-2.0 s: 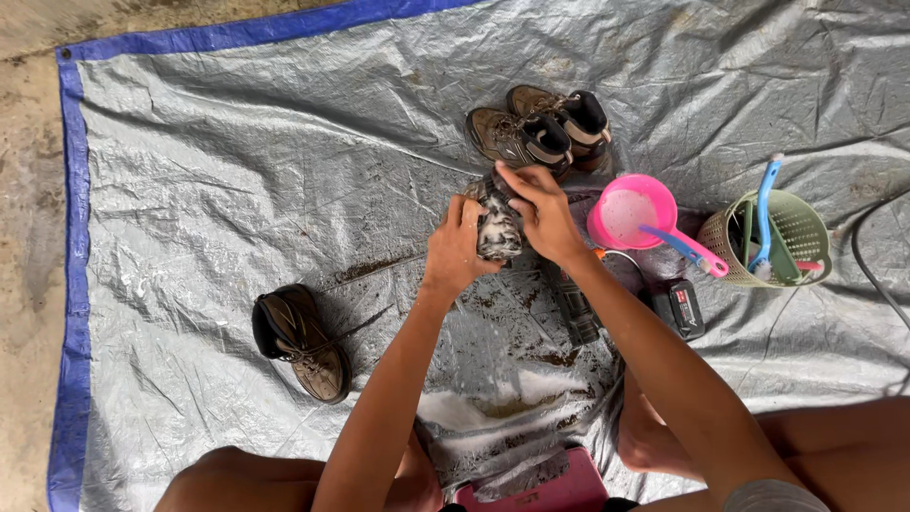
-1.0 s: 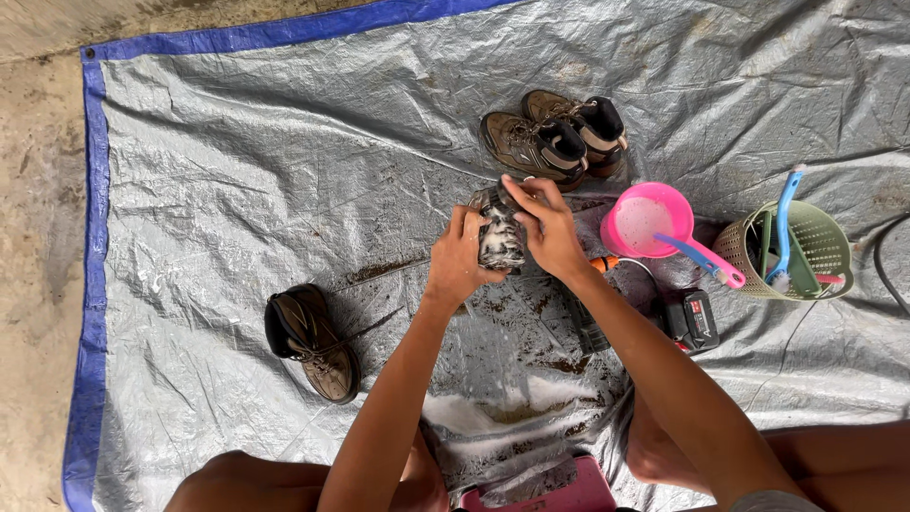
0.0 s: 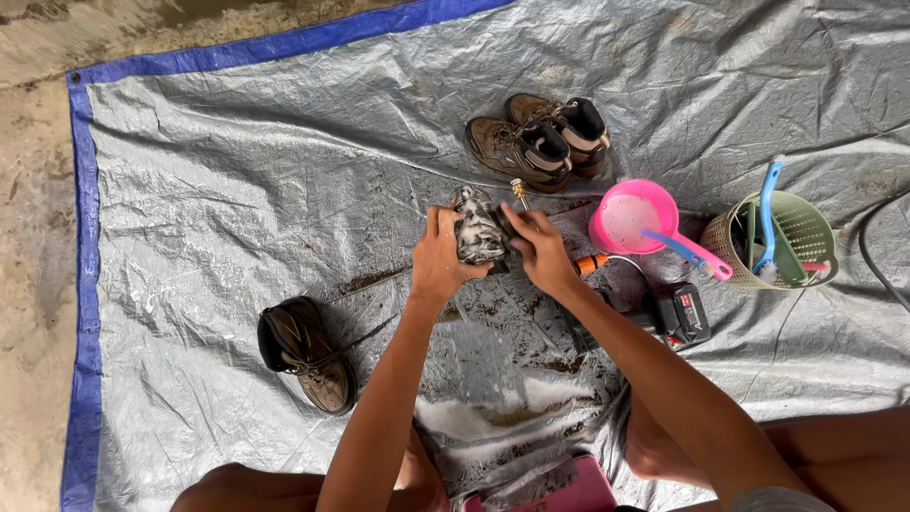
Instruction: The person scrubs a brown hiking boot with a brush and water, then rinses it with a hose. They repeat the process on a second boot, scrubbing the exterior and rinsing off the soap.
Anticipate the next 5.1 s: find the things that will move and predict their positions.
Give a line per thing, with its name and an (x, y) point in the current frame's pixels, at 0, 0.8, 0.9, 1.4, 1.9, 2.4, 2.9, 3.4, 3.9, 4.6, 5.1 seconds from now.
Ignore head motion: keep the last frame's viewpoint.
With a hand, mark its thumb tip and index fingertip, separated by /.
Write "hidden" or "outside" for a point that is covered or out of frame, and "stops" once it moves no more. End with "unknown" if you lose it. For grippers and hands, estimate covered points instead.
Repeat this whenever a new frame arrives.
right hand: (515, 234)/(504, 204) (507, 219)/(498, 188) (510, 231)/(505, 202) (522, 237)/(518, 208) (517, 231)/(510, 203) (503, 234)/(494, 206) (511, 220)/(510, 186) (516, 224)/(519, 192) (508, 223)/(505, 189) (521, 235)/(511, 204) (520, 228)/(510, 197)

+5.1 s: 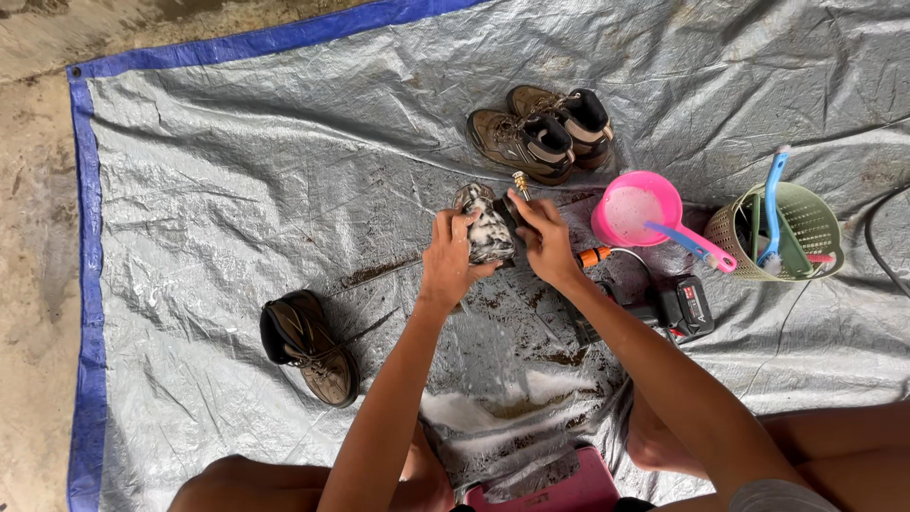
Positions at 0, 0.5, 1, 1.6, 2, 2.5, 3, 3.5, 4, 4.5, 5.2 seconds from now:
black scrub brush: (509, 215) (509, 201) (498, 184) (494, 186) (488, 188) (509, 193) (490, 195) (505, 211) (482, 212) (496, 214) (519, 215)
right hand: (523, 221)/(513, 189) (518, 208)/(508, 175) (507, 188)/(498, 155) (504, 187)/(495, 157) (502, 198)/(489, 167) (519, 201)/(508, 167) (506, 204)/(491, 171) (510, 223)/(500, 191) (498, 223)/(482, 191) (509, 226)/(498, 193) (528, 226)/(521, 192)

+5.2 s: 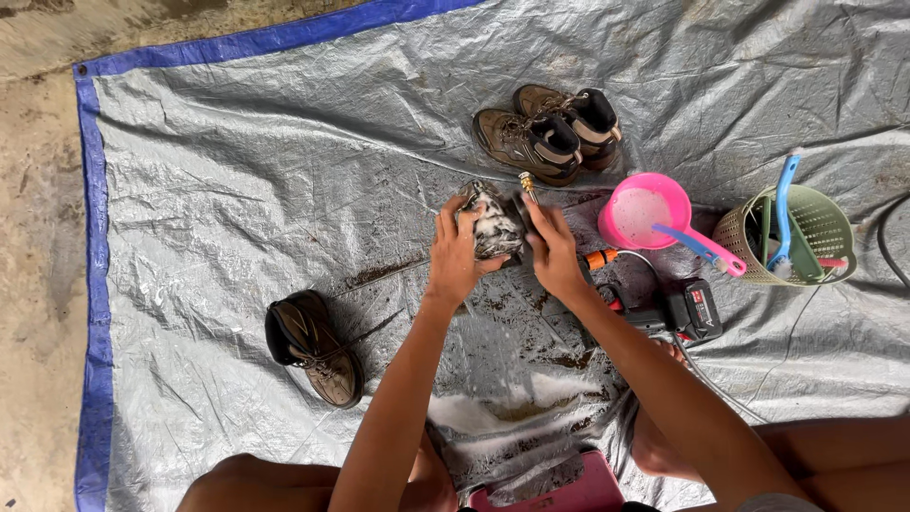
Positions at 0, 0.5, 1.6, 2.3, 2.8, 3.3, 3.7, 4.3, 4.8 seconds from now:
soapy brown hiking boot: (491, 226) (494, 221) (490, 213) (467, 234) (496, 256) (482, 251) (475, 254) (487, 253) (494, 254)
black scrub brush: (525, 218) (524, 206) (528, 224) (516, 232) (532, 245) (521, 255) (501, 273) (581, 219) (630, 206)
left hand: (505, 260)/(480, 211) (523, 246)/(482, 207) (504, 213)/(479, 194) (494, 236)/(436, 218) (516, 288)/(477, 286) (495, 288)/(470, 293) (487, 301)/(470, 263) (523, 287)/(516, 235) (525, 272)/(509, 228)
right hand: (534, 228)/(526, 194) (530, 219)/(524, 188) (532, 237)/(533, 201) (518, 243)/(516, 207) (525, 251)/(529, 218) (511, 262)/(517, 231) (495, 289)/(496, 252) (569, 227)/(584, 196) (622, 218)/(631, 210)

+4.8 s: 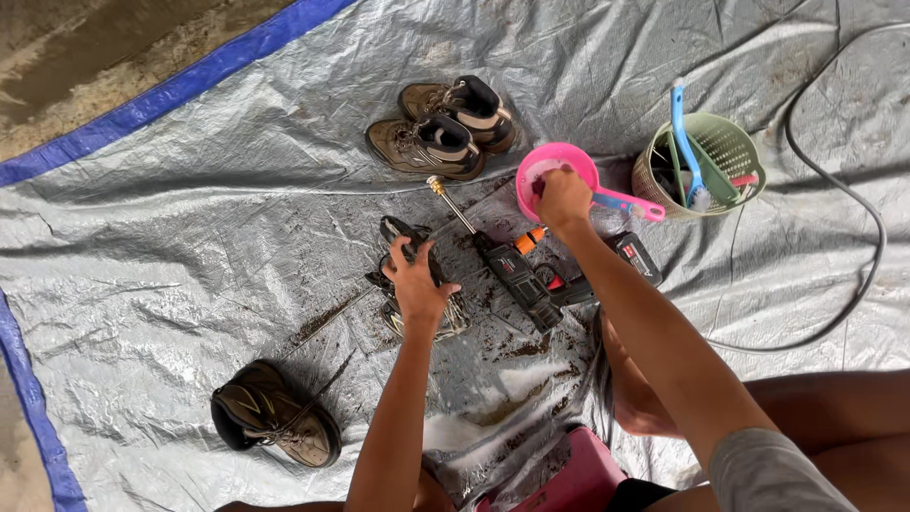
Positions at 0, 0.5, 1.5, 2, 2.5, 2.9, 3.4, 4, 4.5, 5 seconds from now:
soapy brown hiking boot: (419, 273) (423, 274) (421, 254) (416, 281) (422, 287) (418, 259) (413, 257) (425, 249) (433, 273) (431, 272)
black scrub brush: (543, 185) (464, 198) (431, 277) (392, 227) (393, 234) (417, 284) (417, 270) (442, 255) (403, 206) (407, 215)
left hand: (455, 282)/(426, 243) (449, 300)/(411, 251) (436, 321)/(404, 257) (447, 320)/(409, 264) (445, 323)/(409, 272) (437, 322)/(409, 268) (448, 322)/(400, 264) (457, 308)/(417, 250) (448, 314)/(422, 259) (448, 313)/(422, 265)
right hand: (538, 199)/(546, 189) (457, 212)/(455, 188) (428, 288)/(418, 263) (385, 243)/(372, 221) (387, 250)/(374, 228) (412, 293)/(401, 272) (411, 277)/(399, 255) (434, 265)/(425, 239) (398, 215)/(387, 191) (400, 225)/(391, 203)

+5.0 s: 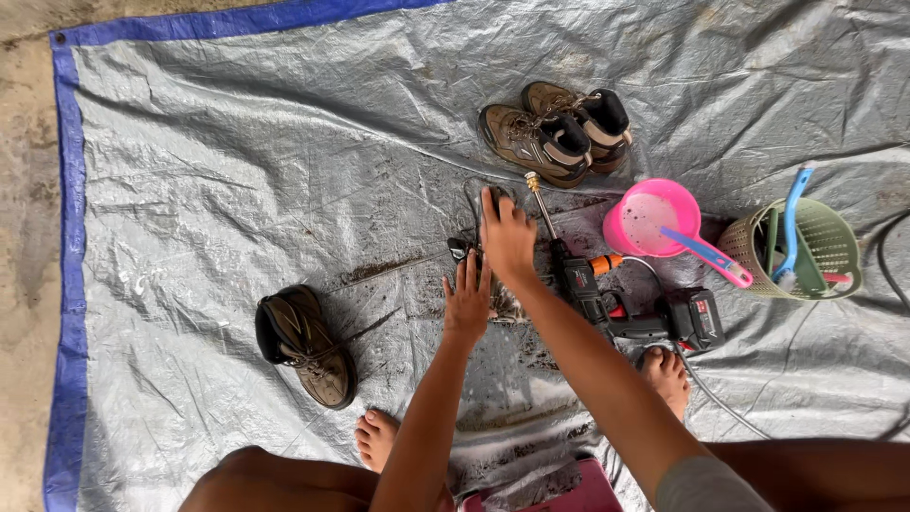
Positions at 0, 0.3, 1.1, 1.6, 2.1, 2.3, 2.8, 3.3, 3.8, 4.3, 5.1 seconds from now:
soapy brown hiking boot: (492, 267) (491, 269) (490, 269) (492, 273) (497, 248) (493, 271) (495, 251) (499, 251) (497, 248) (494, 274) (490, 267)
black scrub brush: (495, 205) (495, 209) (493, 215) (495, 209) (507, 270) (500, 216) (506, 242) (507, 286) (514, 269) (496, 197) (493, 222)
right hand: (484, 212)/(485, 189) (484, 218)/(486, 193) (485, 223)/(482, 198) (484, 215)/(486, 187) (497, 275)/(499, 250) (487, 222)/(489, 196) (495, 251)/(498, 222) (501, 292)/(503, 267) (505, 277)/(511, 253) (490, 199)/(491, 180) (483, 227)/(481, 206)

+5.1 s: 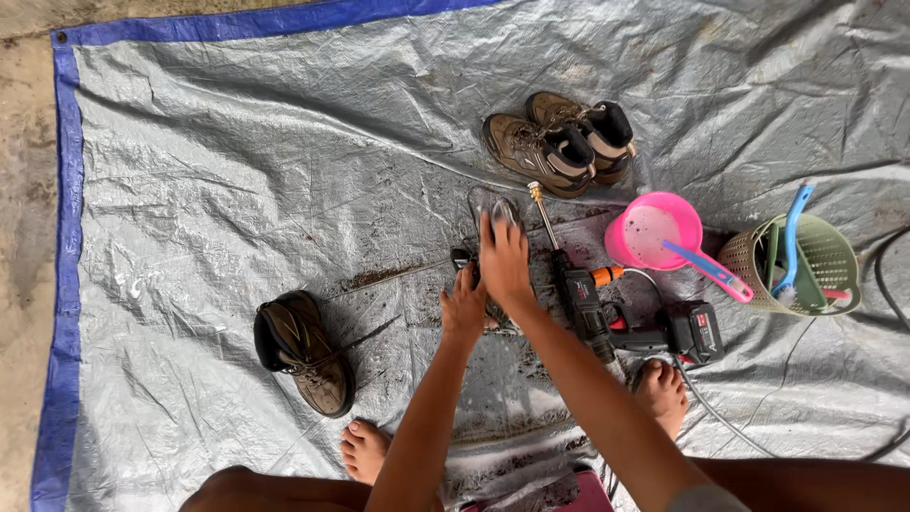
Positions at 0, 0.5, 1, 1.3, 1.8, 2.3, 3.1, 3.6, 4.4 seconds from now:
soapy brown hiking boot: (491, 273) (496, 279) (497, 255) (501, 253) (498, 281) (496, 253) (505, 257) (497, 278) (510, 258)
black scrub brush: (495, 229) (500, 221) (511, 255) (509, 274) (501, 202) (506, 257) (512, 289) (498, 196) (514, 281)
right hand: (485, 233)/(484, 213) (489, 234)/(487, 204) (498, 261)/(505, 235) (500, 278)/(501, 254) (486, 207)/(492, 183) (496, 260)/(500, 238) (503, 295)/(504, 272) (494, 191)/(495, 180) (501, 287)/(502, 266)

